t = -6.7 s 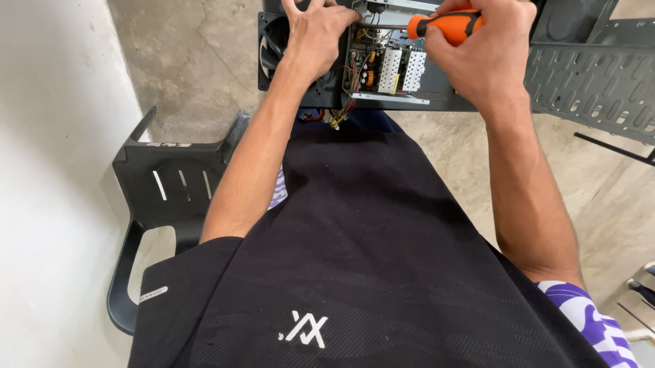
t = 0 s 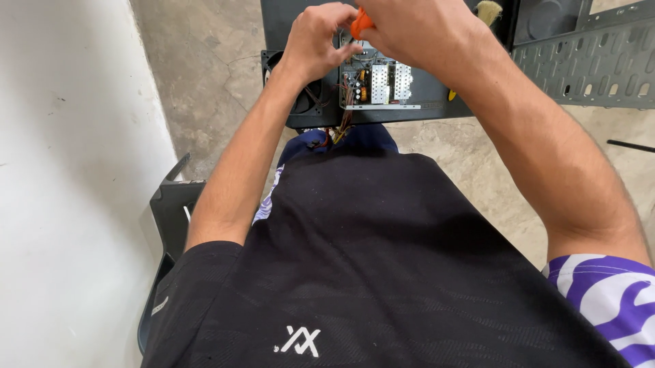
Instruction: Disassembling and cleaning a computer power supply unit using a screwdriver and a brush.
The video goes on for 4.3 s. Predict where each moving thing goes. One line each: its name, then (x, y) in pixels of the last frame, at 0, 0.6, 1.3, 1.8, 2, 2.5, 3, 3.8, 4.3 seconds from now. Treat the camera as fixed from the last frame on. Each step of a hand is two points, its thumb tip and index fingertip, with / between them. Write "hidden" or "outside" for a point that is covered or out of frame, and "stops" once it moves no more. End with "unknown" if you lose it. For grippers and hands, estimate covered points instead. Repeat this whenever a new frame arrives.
orange-handled screwdriver: (359, 28) (357, 29) (359, 31) (361, 33) (372, 32) (383, 13) (365, 19) (371, 14) (395, 28)
small silver screw: hidden hidden hidden hidden hidden hidden hidden (325, 65) (350, 75)
left hand: (361, 48)/(360, 27) (350, 42)/(350, 36) (347, 48)/(350, 46) (357, 46)/(355, 46) (322, 18)/(336, 9) outside (299, 33)/(297, 16) (323, 68)/(315, 59) (351, 72)/(344, 62)

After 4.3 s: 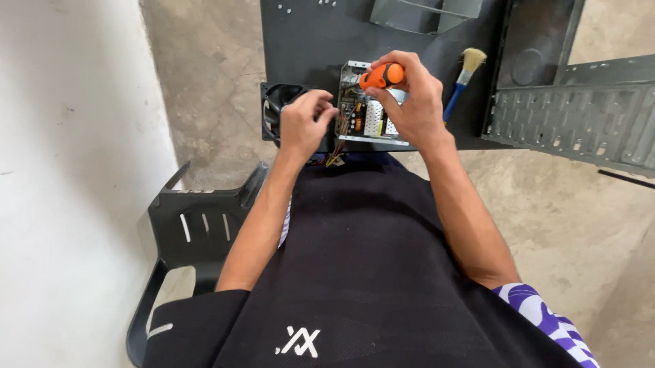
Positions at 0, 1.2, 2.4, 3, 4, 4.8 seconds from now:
orange-handled screwdriver: (372, 79) (483, 90) (467, 104) (494, 102) (504, 85) (512, 80)
small silver screw: (337, 109) (367, 104) (370, 104) (377, 103) (405, 89) (455, 73)
left hand: (338, 106)/(332, 98) (367, 105)/(361, 90) (370, 106)/(373, 90) (382, 108)/(378, 90) (399, 103)/(394, 81) (407, 138)/(419, 76)
right hand: (367, 83)/(381, 62) (511, 86)/(535, 59) (474, 118)/(503, 83) (515, 115)/(546, 81) (523, 89)/(551, 65) (518, 80)/(541, 68)

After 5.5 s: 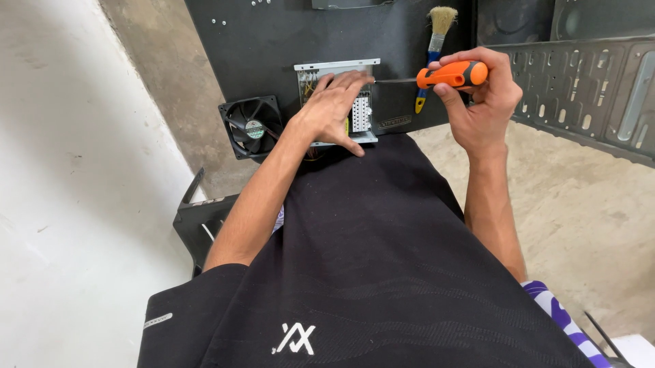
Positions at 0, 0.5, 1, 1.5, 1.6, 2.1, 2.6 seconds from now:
orange-handled screwdriver: (432, 79) (434, 82) (430, 82) (425, 78) (423, 79) (416, 82) (379, 99)
left hand: (367, 155)/(371, 81) (336, 90)/(352, 84) (343, 85)/(357, 78) (339, 86)/(359, 78) (342, 87)/(359, 78) (347, 86)/(359, 82) (371, 88)/(381, 87)
right hand: (435, 79)/(460, 60) (436, 85)/(460, 66) (433, 85)/(457, 65) (427, 80)/(451, 60) (425, 81)/(449, 61) (408, 85)/(437, 67) (390, 110)/(375, 87)

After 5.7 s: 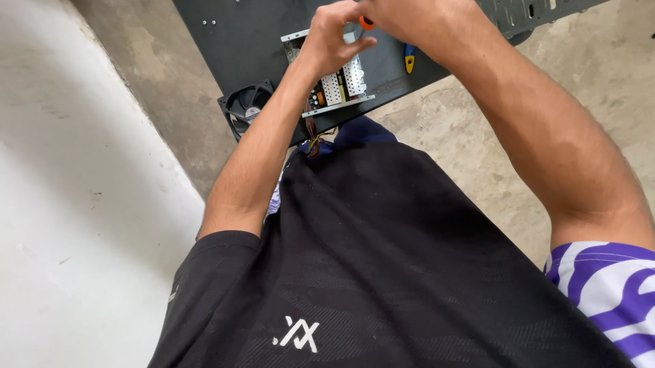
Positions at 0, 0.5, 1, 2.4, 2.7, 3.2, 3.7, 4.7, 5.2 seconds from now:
orange-handled screwdriver: hidden (372, 9) (372, 23) (356, 12) (353, 12) outside outside (487, 16) (494, 23)
small silver screw: hidden hidden hidden hidden (247, 57) (295, 63) (320, 63) (342, 65) (351, 58)
left hand: (371, 32)/(372, 24) (370, 33)/(372, 27) outside (220, 35)/(222, 30) (250, 58)/(243, 57) (297, 69)/(286, 59) (318, 67)/(310, 57) (339, 71)/(332, 55) (350, 63)/(340, 49)

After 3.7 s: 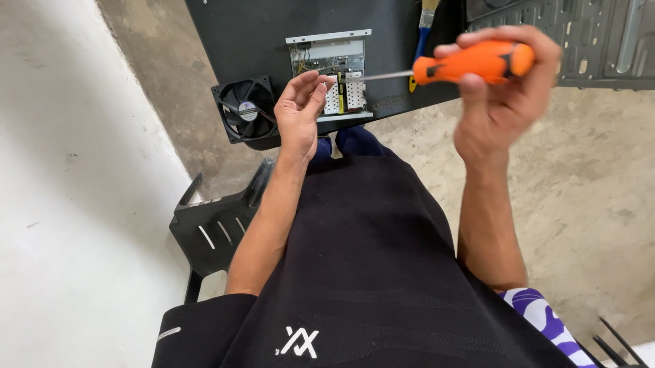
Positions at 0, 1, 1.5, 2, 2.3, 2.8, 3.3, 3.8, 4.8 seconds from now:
orange-handled screwdriver: (438, 70) (497, 98) (502, 103) (500, 109) (462, 111) (435, 92) (422, 91) (383, 102) (378, 118)
small silver screw: (327, 83) (349, 94) (359, 95) (372, 87) (386, 89) (375, 74) (372, 76) hidden hidden
left hand: (324, 87)/(318, 75) (345, 100)/(341, 84) (357, 98)/(350, 84) (372, 99)/(362, 62) (364, 125)/(355, 73) (363, 113)/(340, 62) (364, 112)/(340, 65) (383, 114)/(383, 108) (366, 111)/(365, 119)
right hand: (468, 76)/(497, 38) (579, 100)/(585, 81) (581, 108)/(588, 89) (583, 118)/(576, 104) (492, 125)/(514, 109) (450, 106)/(470, 90) (431, 104)/(452, 87) (365, 120)/(391, 94) (359, 146)/(374, 105)

